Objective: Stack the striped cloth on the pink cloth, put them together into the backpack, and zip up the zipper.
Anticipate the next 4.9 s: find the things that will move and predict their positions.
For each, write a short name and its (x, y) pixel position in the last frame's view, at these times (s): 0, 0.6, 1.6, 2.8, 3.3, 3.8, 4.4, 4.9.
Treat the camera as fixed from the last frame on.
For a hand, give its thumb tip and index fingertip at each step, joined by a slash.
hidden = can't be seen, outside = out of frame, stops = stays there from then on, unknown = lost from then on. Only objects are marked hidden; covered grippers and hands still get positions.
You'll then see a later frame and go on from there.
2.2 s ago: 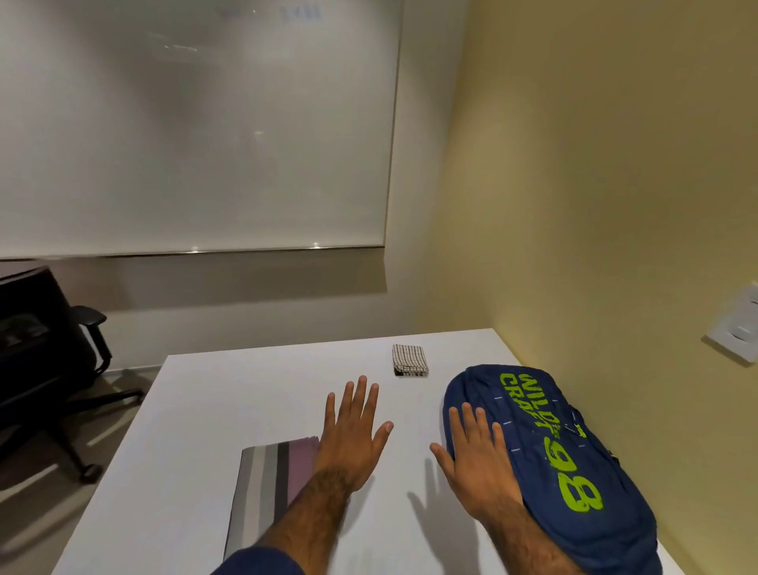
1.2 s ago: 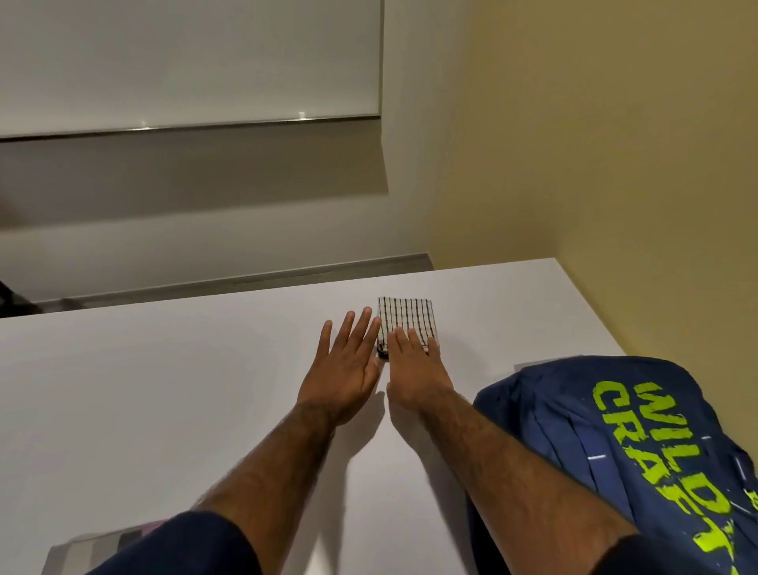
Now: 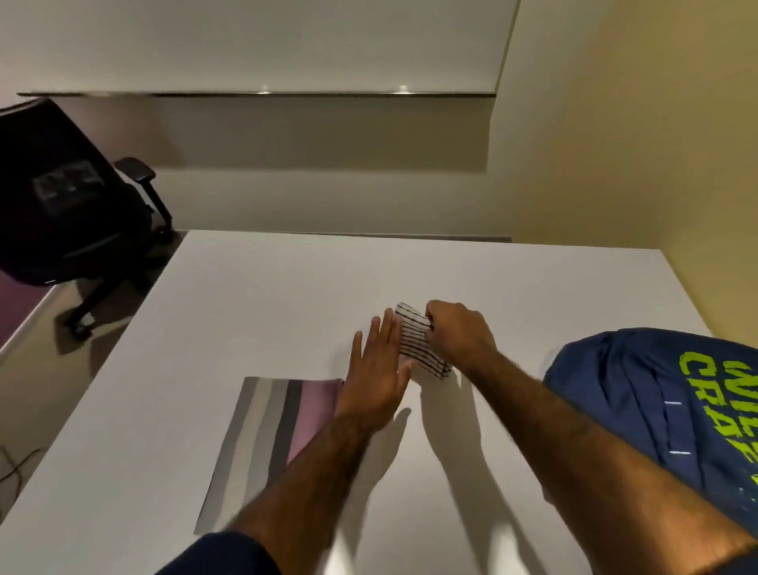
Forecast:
small black-and-white striped cloth: (422, 340) (276, 428) (251, 447) stops
navy backpack with green lettering: (675, 421) (675, 421) (675, 421) (675, 421) (675, 421) (565, 477) (555, 461) (549, 456)
left hand: (410, 355)/(394, 316) (237, 443)/(240, 422) (284, 546)/(273, 441) outside outside outside/(720, 491) outside outside
right hand: (429, 327)/(429, 325) (261, 418)/(267, 403) outside/(391, 481) outside outside outside outside outside

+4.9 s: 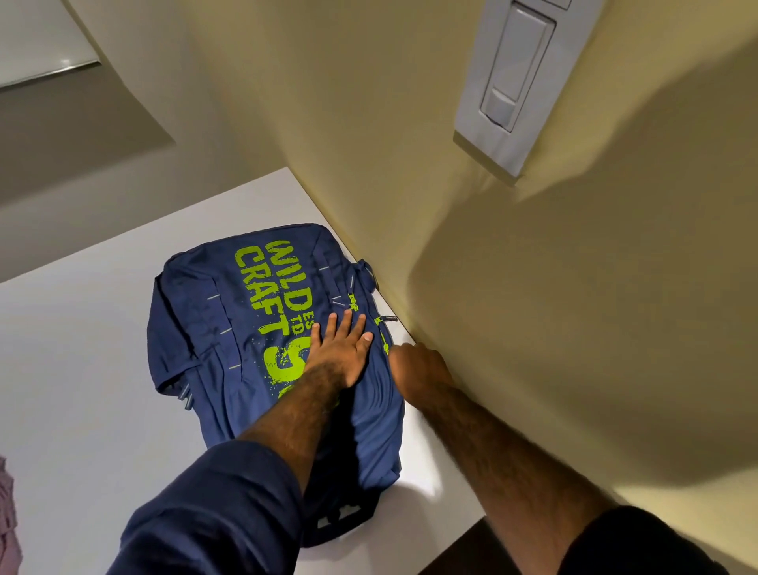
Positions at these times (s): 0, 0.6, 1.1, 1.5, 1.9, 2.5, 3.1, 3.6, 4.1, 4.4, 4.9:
navy backpack with green lettering: (282, 368) (283, 366) (284, 364) (286, 370) (289, 367) (297, 372) (294, 375) (294, 376) (291, 380) (296, 379) (288, 387)
left hand: (366, 333)/(359, 312) (402, 363)/(364, 326) (392, 382)/(387, 372) (375, 394)/(370, 388) (309, 503)/(291, 506) (240, 492)/(233, 501) (271, 487)/(251, 492) (263, 468)/(259, 494) (214, 483)/(208, 477) (184, 405)/(178, 401) (247, 456)/(274, 383)
right hand: (406, 387)/(400, 377) (432, 472)/(420, 452) (394, 489)/(387, 484) (325, 523)/(327, 520) (345, 478)/(332, 415) (361, 457)/(356, 430) (308, 469)/(304, 455) (316, 482)/(299, 469) (321, 489)/(299, 477) (335, 492)/(311, 474) (308, 454)/(308, 456)

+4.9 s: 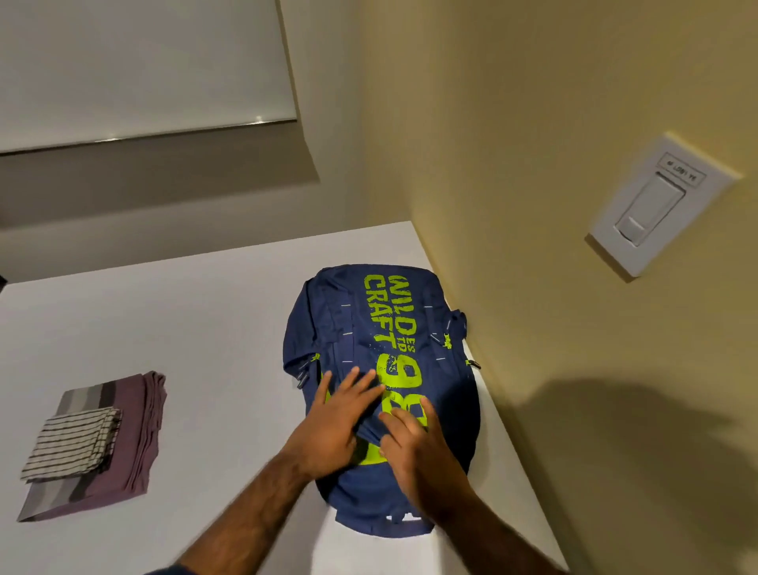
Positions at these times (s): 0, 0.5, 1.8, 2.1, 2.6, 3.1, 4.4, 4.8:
navy backpack with green lettering: (385, 391) (389, 399) (385, 367) (383, 367) (379, 373) (381, 373) (378, 364) (377, 355)
left hand: (347, 432)/(381, 382) (369, 413)/(375, 415) (359, 276)/(366, 254) (359, 283)/(353, 262) (418, 300)/(416, 278) (420, 304)/(417, 278) (367, 305)/(352, 281) (353, 308)/(338, 284)
right hand: (391, 451)/(391, 451) (462, 465)/(449, 427) (415, 270)/(422, 274) (414, 267)/(416, 271) (465, 352)/(458, 346) (468, 354)/(469, 361) (399, 320)/(413, 301) (400, 309)/(413, 287)

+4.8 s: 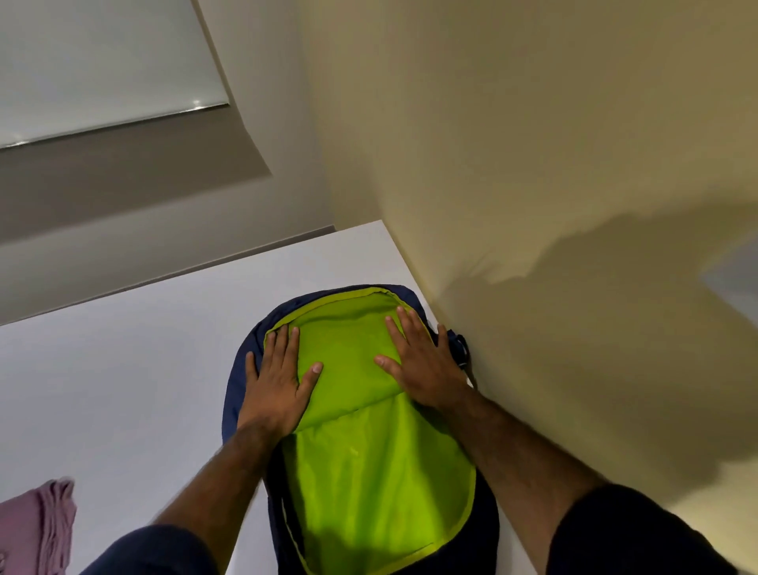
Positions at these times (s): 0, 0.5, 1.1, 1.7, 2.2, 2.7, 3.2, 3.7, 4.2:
pink cloth with gray bands: (36, 530) (36, 530) (36, 530) (36, 530) (36, 530) (36, 530) (36, 530) outside outside
left hand: (315, 365)/(293, 329) (280, 436)/(257, 384) outside outside outside outside outside outside outside
right hand: (378, 357)/(391, 318) (368, 403)/(383, 367) outside/(243, 466) outside outside outside outside outside outside/(23, 561)

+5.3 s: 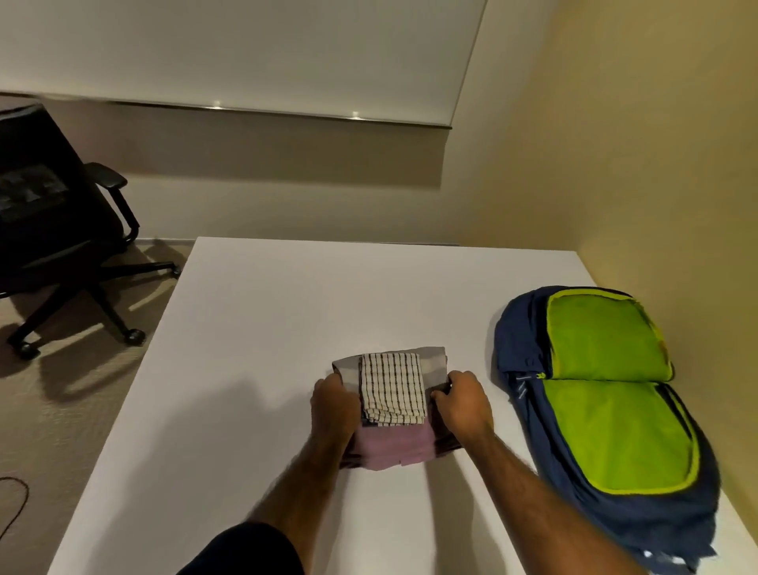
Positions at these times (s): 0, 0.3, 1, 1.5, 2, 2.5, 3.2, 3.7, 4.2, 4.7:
small black-and-white striped cloth: (392, 388) (527, 384) (637, 413) (642, 418) (632, 421) stops
pink cloth with gray bands: (396, 411) (528, 412) (641, 450) (657, 461) (645, 444) stops
navy backpack with green lettering: (610, 415) (610, 415) (610, 415) (610, 415) (610, 415) (610, 415) (610, 415) (647, 423) stops
left hand: (351, 395)/(351, 391) (483, 386)/(483, 376) (600, 416)/(596, 405) (652, 403)/(623, 374) (631, 409)/(604, 378) (621, 411)/(599, 378) (692, 445)/(666, 411) (704, 442)/(691, 424) (662, 490)/(630, 491) (686, 488)/(637, 435)
right hand: (445, 391)/(448, 393) (576, 394)/(579, 395) (699, 418)/(691, 413) (657, 402)/(650, 389) (652, 403)/(635, 379) (633, 407)/(639, 380) (730, 461)/(698, 441) outside/(743, 465) (742, 478)/(735, 474) (693, 482)/(689, 440)

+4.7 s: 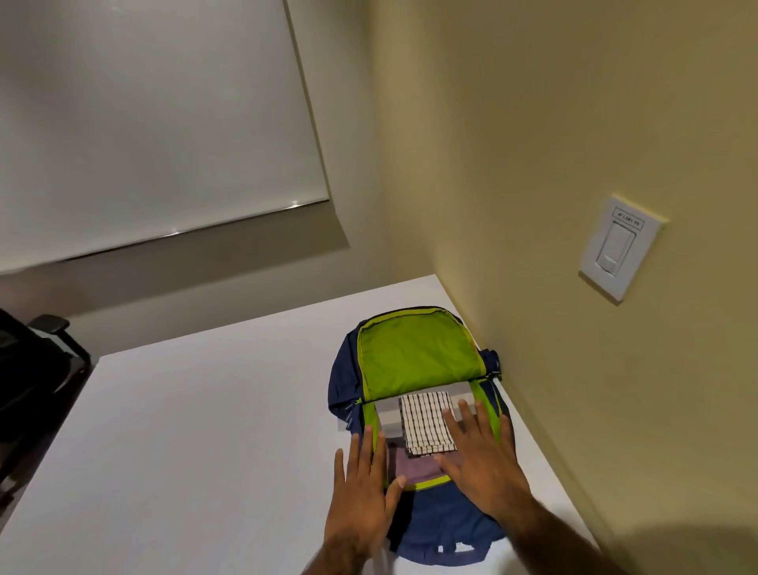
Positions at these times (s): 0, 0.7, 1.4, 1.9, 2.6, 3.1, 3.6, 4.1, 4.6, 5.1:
navy backpack with green lettering: (422, 429) (422, 429) (422, 429) (422, 429) (429, 409) (428, 406) (420, 422) (417, 422) (416, 422) (411, 422)
left hand: (401, 469)/(380, 431) (313, 460)/(295, 414) (312, 445)/(301, 377) (372, 354)/(354, 324) (379, 318)/(377, 307) (391, 316)/(395, 311) (411, 410)/(422, 402) (463, 446)/(453, 441) (483, 365)/(481, 346) (476, 372)/(478, 351)
right hand: (440, 461)/(453, 423) (415, 477)/(436, 442) (440, 473)/(462, 392) (448, 375)/(455, 337) (431, 326)/(435, 305) (451, 314)/(438, 284) (494, 390)/(477, 377) (513, 459)/(508, 453) (498, 379)/(498, 378) (496, 370)/(496, 369)

